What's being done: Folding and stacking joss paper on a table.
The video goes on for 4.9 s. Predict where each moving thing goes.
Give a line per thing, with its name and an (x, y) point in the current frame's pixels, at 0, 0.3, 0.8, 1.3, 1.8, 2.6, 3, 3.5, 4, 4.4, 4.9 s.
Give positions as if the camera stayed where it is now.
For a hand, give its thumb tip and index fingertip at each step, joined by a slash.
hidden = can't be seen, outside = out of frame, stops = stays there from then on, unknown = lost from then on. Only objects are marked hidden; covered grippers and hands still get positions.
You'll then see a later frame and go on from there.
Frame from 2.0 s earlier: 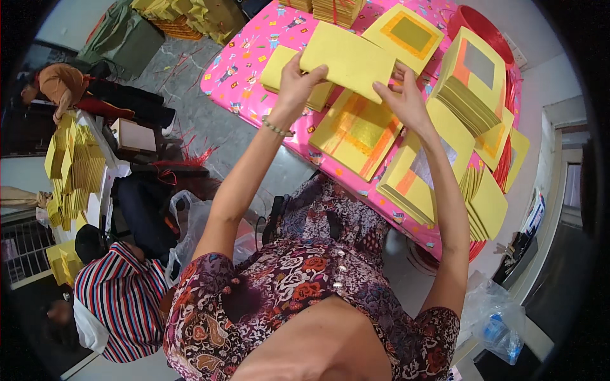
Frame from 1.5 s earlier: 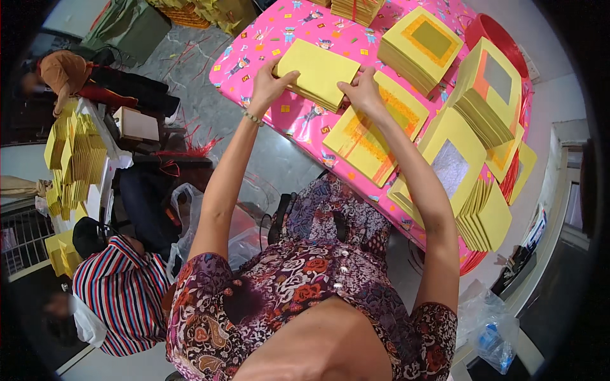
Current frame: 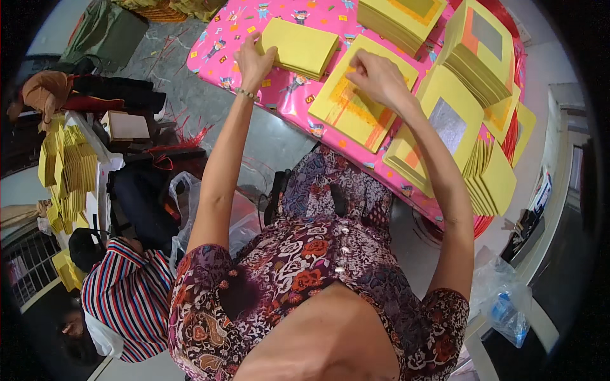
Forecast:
yellow joss paper bunch: (364, 92) (364, 92) (367, 91) (368, 91) (369, 90) (373, 81) (380, 67) (380, 60) (378, 65) (382, 61) (385, 61)
left hand: (275, 48)/(259, 35) (277, 47)/(264, 32) (327, 126)/(332, 110) (325, 119)/(332, 107) (324, 118)/(333, 107) (336, 110)/(329, 104) (359, 104)/(371, 75) (379, 113)/(388, 80) unknown
right hand: (349, 75)/(359, 63) (367, 138)/(377, 124) (367, 137)/(377, 130) (368, 129)/(378, 129) (369, 127)/(377, 129) (365, 126)/(373, 118) (391, 78)/(397, 74) (396, 61)/(402, 57) (381, 57)/(385, 51) (377, 59)/(379, 50) (374, 59)/(379, 50)

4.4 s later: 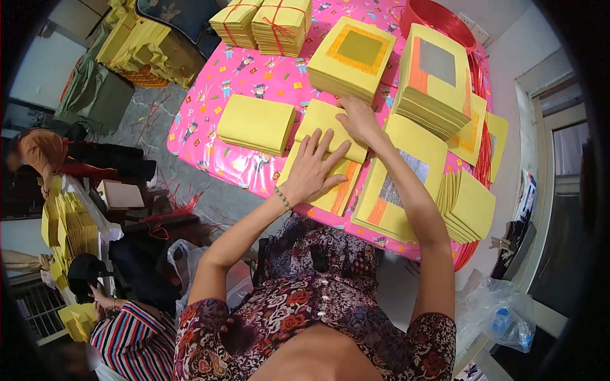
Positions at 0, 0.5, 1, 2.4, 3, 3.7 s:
left hand: (346, 178)/(348, 143) (346, 181)/(346, 145) (346, 188)/(348, 148) (337, 191)/(339, 148) (333, 187)/(331, 146) (332, 184)/(318, 138)
right hand: (338, 117)/(340, 106) (336, 116)/(339, 106) (335, 117)/(338, 107) (345, 188)/(350, 175) (343, 182)/(346, 153) (344, 177)/(348, 161)

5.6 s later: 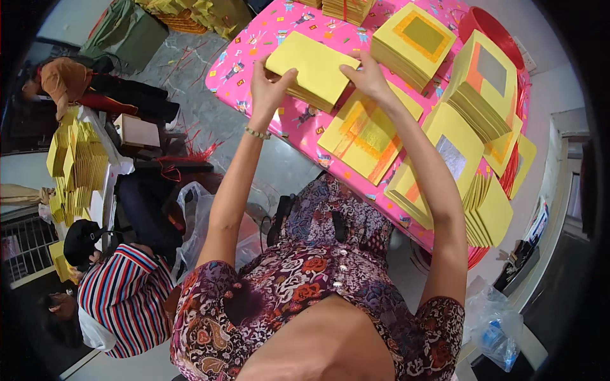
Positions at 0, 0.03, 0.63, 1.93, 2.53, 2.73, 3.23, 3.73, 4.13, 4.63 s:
yellow joss paper bunch: (371, 129) (371, 129) (371, 129) (371, 129) (374, 122) (375, 120) (375, 119) (377, 117) (379, 115) (382, 102)
left hand: (296, 70)/(274, 54) (293, 71)/(270, 56) (297, 81)/(277, 70) (314, 88)/(302, 68) (334, 155)/(339, 138) (330, 147)/(337, 137) (330, 142)/(337, 134) (338, 144)/(339, 134) (339, 136)/(345, 123) (378, 154)/(392, 120)
right hand: (341, 68)/(349, 58) (337, 68)/(345, 58) (334, 72)/(341, 64) (365, 153)/(374, 143) (372, 166)/(379, 163) (374, 163)/(381, 162) (374, 159)/(382, 160) (375, 156)/(383, 155) (373, 150)/(381, 147) (405, 98)/(409, 95)

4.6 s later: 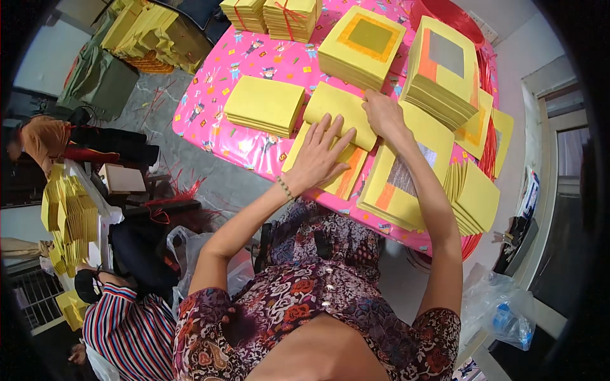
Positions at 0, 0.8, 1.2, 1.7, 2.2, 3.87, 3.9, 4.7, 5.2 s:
left hand: (347, 167)/(354, 131) (349, 160)/(350, 129) (351, 160)/(349, 130) (353, 166)/(352, 133) (352, 168)/(350, 135) (348, 169)/(349, 129) (346, 169)/(347, 129) (339, 167)/(327, 123) (339, 161)/(323, 122)
right hand: (365, 105)/(369, 101) (344, 106)/(347, 95) (340, 110)/(345, 93) (340, 112)/(345, 92) (343, 112)/(348, 90) (355, 147)/(365, 135) (355, 148)/(365, 135) (347, 145)/(365, 132) (341, 144)/(359, 129)

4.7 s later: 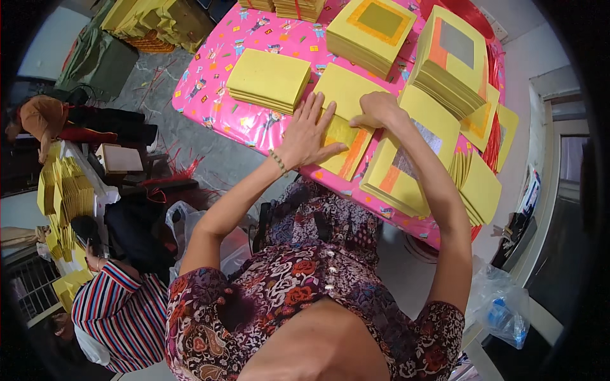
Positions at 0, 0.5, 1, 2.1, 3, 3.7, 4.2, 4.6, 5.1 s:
yellow joss paper bunch: (351, 94) (350, 93) (353, 84) (273, 71) stops
left hand: (344, 147)/(333, 102) (344, 141)/(330, 101) (343, 102)/(315, 85) (254, 77)/(236, 69) (256, 85)/(239, 73) (266, 94)/(259, 81) (311, 157)/(316, 142) (308, 150)/(312, 138) (308, 150)/(313, 137)
right hand: (352, 126)/(371, 114) (346, 124)/(366, 110) (363, 110)/(366, 110) (303, 63)/(311, 54) (300, 69)/(307, 56) (343, 151)/(353, 140) (344, 167)/(350, 152) (348, 158)/(358, 154) (346, 153)/(359, 151)

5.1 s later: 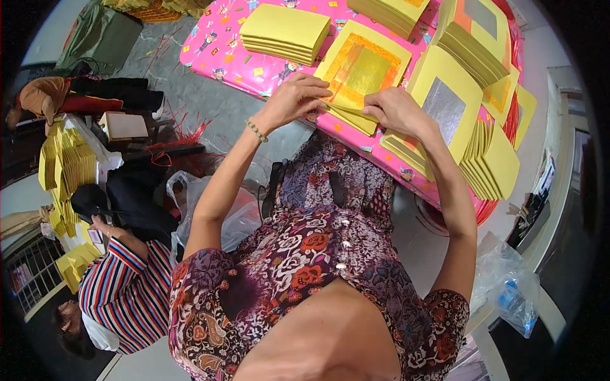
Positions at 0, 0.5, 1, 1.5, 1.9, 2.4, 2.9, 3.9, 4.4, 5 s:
yellow joss paper bunch: (362, 70) (363, 68) (363, 69) (362, 70) (362, 69) (363, 67) (363, 67) (365, 55) stops
left hand: (322, 106)/(328, 93) (322, 105)/(328, 92) (326, 100)/(328, 91) (321, 107)/(328, 91) (326, 104)/(327, 91) (328, 100)/(325, 90) (329, 100)/(324, 91) (352, 91)/(364, 60) (372, 97)/(380, 63) (373, 99)/(378, 64)
right hand: (363, 110)/(377, 110) (363, 109)/(376, 109) (359, 119)/(372, 111) (363, 129)/(368, 109) (366, 128)/(370, 109) (350, 125)/(354, 98) (352, 116)/(343, 104) (382, 52)/(383, 41) (382, 42)/(381, 37) (374, 45)/(375, 39)

